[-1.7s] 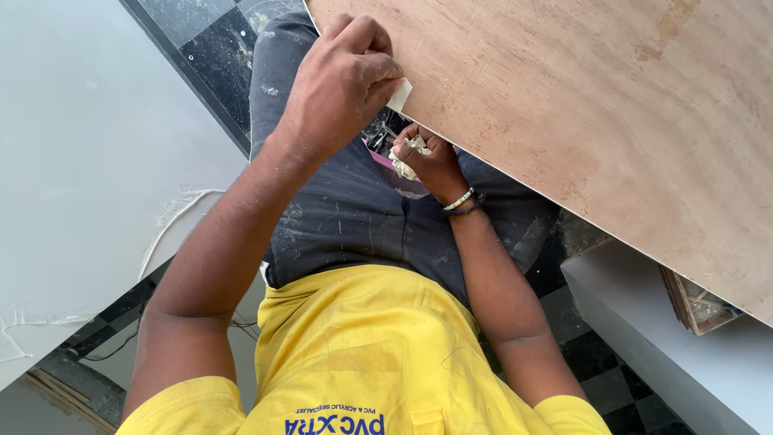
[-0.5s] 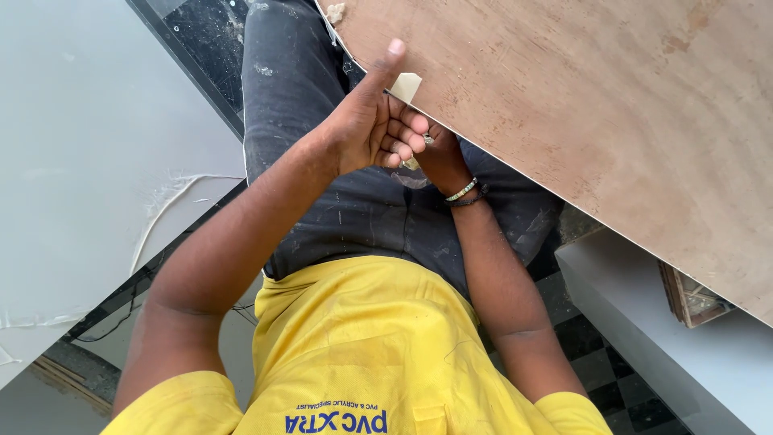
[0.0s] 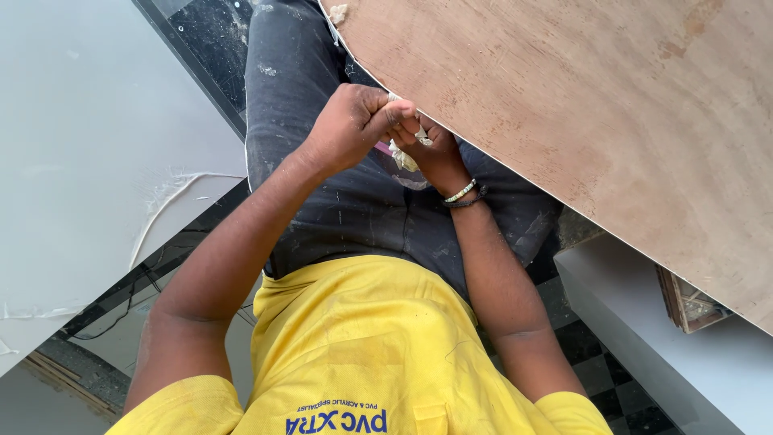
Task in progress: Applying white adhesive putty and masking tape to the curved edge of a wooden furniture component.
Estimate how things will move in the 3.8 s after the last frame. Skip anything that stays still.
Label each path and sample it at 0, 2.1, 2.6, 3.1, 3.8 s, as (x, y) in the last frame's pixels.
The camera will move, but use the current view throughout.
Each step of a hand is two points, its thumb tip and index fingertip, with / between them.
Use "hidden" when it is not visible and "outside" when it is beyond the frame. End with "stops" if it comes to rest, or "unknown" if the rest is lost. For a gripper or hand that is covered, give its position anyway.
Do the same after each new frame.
crumpled wad of masking tape: (406, 152) (420, 142) (411, 149) stops
right hand: (396, 133)/(394, 116) (434, 112)/(421, 113) (410, 125)/(405, 128) (408, 131)/(409, 116) (403, 127)/(402, 122)

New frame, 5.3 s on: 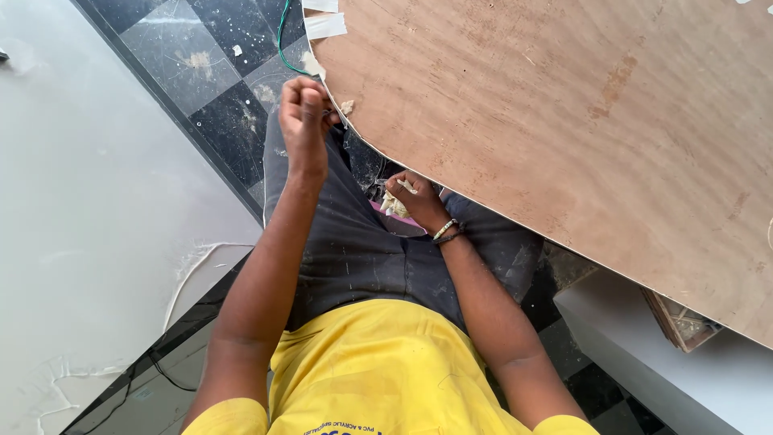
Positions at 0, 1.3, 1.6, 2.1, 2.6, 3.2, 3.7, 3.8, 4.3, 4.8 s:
rounded plywood panel: (574, 121) (574, 121) (574, 121) (574, 121) (574, 121) (574, 121) (574, 121) (574, 121) (580, 102) (598, 93)
crumpled wad of masking tape: (396, 202) (397, 204) (396, 206) (397, 204) (404, 206) (407, 226) (481, 270) (510, 285) (574, 261) (598, 251)
masking tape strip: (313, 65) (293, 89) (295, 88) (328, 112) (388, 187) (370, 232) (430, 258) (456, 262) (525, 234) (539, 234)
left hand: (310, 87)/(314, 87) (308, 79)/(322, 76) (308, 76)/(322, 71) (342, 114)/(353, 116) (394, 182)/(378, 164) (404, 215)/(396, 169) (257, 72)/(271, 84) (261, 10)/(253, 18) (308, 10)/(290, 4) (312, 4)/(299, 1)
right hand: (389, 182)/(388, 187) (391, 185)/(388, 189) (392, 185)/(388, 189) (392, 187)/(388, 188) (396, 190)/(383, 172) (409, 196)/(405, 200) (495, 245)/(483, 250) (524, 264)/(512, 262) (618, 245)/(597, 240) (636, 240)/(616, 240)

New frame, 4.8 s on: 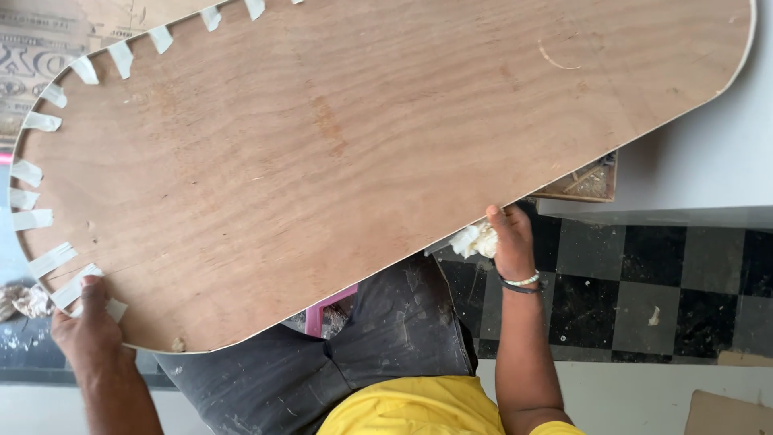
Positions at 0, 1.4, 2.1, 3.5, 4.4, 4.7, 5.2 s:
rounded plywood panel: (362, 133) (316, 150) (309, 155) (309, 174) stops
crumpled wad of masking tape: (477, 239) (281, 239) (200, 256) (205, 260) stops
masking tape strip: (438, 247) (259, 275) (182, 299) stops
masking tape strip: (116, 309) (116, 309) (116, 309) (165, 325) (169, 323) (158, 341) (162, 356)
left hand: (89, 281)/(84, 280) (136, 292)/(135, 291) (156, 298)/(157, 296) (187, 315)/(177, 307) (190, 311)/(178, 311) (167, 336)/(173, 341) (180, 338)/(176, 357)
right hand: (493, 211)/(486, 216) (278, 212)/(268, 191) (180, 240)/(189, 238) (186, 240)/(194, 238) stops

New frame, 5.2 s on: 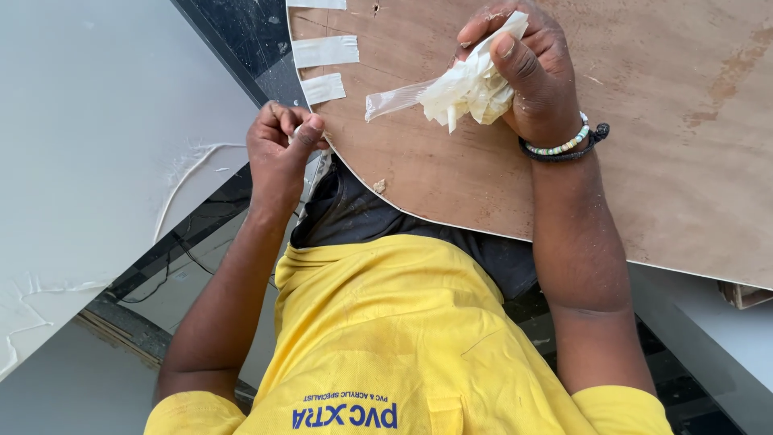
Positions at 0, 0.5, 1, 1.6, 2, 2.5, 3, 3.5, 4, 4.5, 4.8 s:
crumpled wad of masking tape: (473, 91) (473, 92) (468, 98) (448, 115) (471, 89) (495, 73) (496, 69) (497, 69) (498, 65) (498, 71) (493, 65)
masking tape strip: (302, 134) (279, 111) (255, 87) (448, 115) (450, 70) hidden hidden hidden hidden hidden hidden
masking tape strip: (322, 88) (322, 88) (322, 88) (322, 88) (322, 88) (331, 78) (342, 81) (328, 84) (335, 81) (305, 88) (308, 84)
left hand: (315, 118)/(291, 129) (325, 100)/(306, 104) (250, 101)/(239, 104) (433, 83)/(433, 77) (434, 175)/(428, 81) (348, 98)/(332, 62) (338, 74)/(337, 63) (342, 82)/(333, 70) (352, 91)/(342, 68) (270, 76)/(286, 92) (313, 83)/(304, 95)
right hand: (503, 50)/(475, 45) (506, 53)/(484, 43) (489, 74)/(475, 52) (452, 89)/(430, 50) (482, 42)/(478, 30) outside/(502, 27) (587, 6)/(502, 25) (586, 3)/(503, 23) (585, 1)/(499, 22) (582, 5)/(501, 23) (572, 0)/(496, 19)

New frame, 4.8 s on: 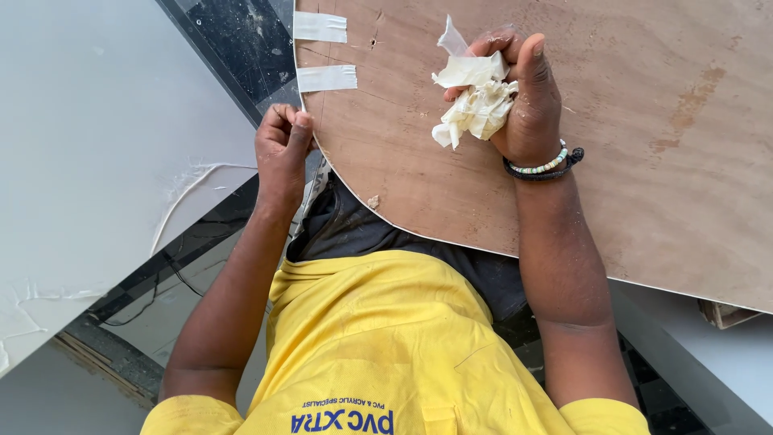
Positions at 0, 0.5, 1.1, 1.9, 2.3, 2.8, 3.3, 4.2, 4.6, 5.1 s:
crumpled wad of masking tape: (476, 101) (475, 101) (470, 98) (462, 80) (441, 69) (482, 89) (505, 81) (494, 104) (488, 104) (485, 105)
masking tape strip: (302, 114) hidden hidden (427, 95) hidden hidden hidden hidden hidden hidden
masking tape strip: (327, 79) (327, 79) (327, 79) (327, 79) (327, 79) (327, 79) (327, 79) (331, 83) (272, 89) (285, 118)
left hand: (306, 113)/(297, 122) (295, 94)/(308, 105) (309, 156)/(305, 165) (445, 109)/(427, 64) (451, 112)/(434, 53) (469, 132)/(459, 62) (377, 132)/(385, 94) (310, 84)/(310, 79) (257, 76)/(238, 77) (295, 108)/(288, 117)
right hand: (546, 49)/(478, 60) (543, 50)/(476, 54) (530, 43)/(469, 52) (521, 63)/(464, 15) (521, 89)/(453, 7) (469, 106)/(479, 46) (542, 44)/(529, 30) (546, 70)/(498, 64) (540, 70)/(493, 64) (526, 69)/(488, 61)

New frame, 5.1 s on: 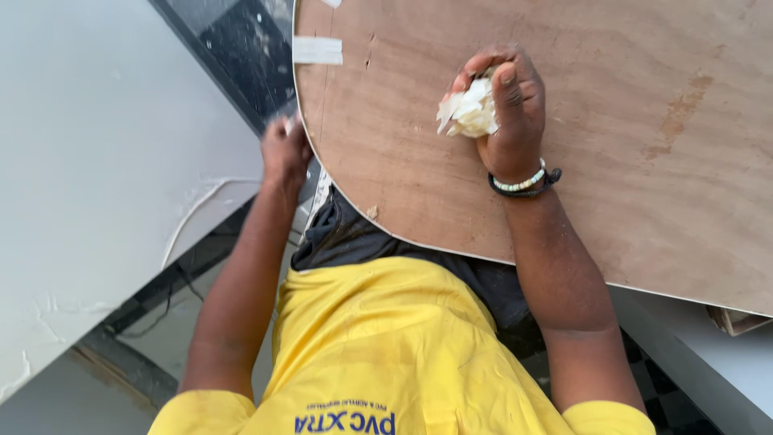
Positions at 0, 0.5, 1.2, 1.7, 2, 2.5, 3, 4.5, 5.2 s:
crumpled wad of masking tape: (471, 109) (471, 97) (461, 109) (443, 129) (447, 101) (467, 118) (459, 117) (465, 113) (465, 111)
masking tape strip: (290, 126) (238, 119) (452, 135) hidden hidden hidden hidden hidden hidden
masking tape strip: (318, 51) (318, 51) (318, 51) (318, 51) (318, 51) (318, 51) (322, 61) (275, 63) (251, 52)
left hand: (301, 115)/(294, 125) (233, 116)/(205, 102) (468, 173)/(444, 110) (413, 129)/(431, 97) (436, 122)/(428, 78) (342, 82)/(332, 64) (322, 63)/(320, 56) (233, 61)/(225, 42) (270, 49)/(274, 47)
right hand: (507, 74)/(474, 67) (548, 75)/(463, 66) (547, 101)/(452, 44) (552, 103)/(455, 40) (474, 149)/(436, 51) (470, 112)/(447, 75) (461, 117)/(443, 77) (465, 118)/(451, 76) (466, 116)/(450, 74)

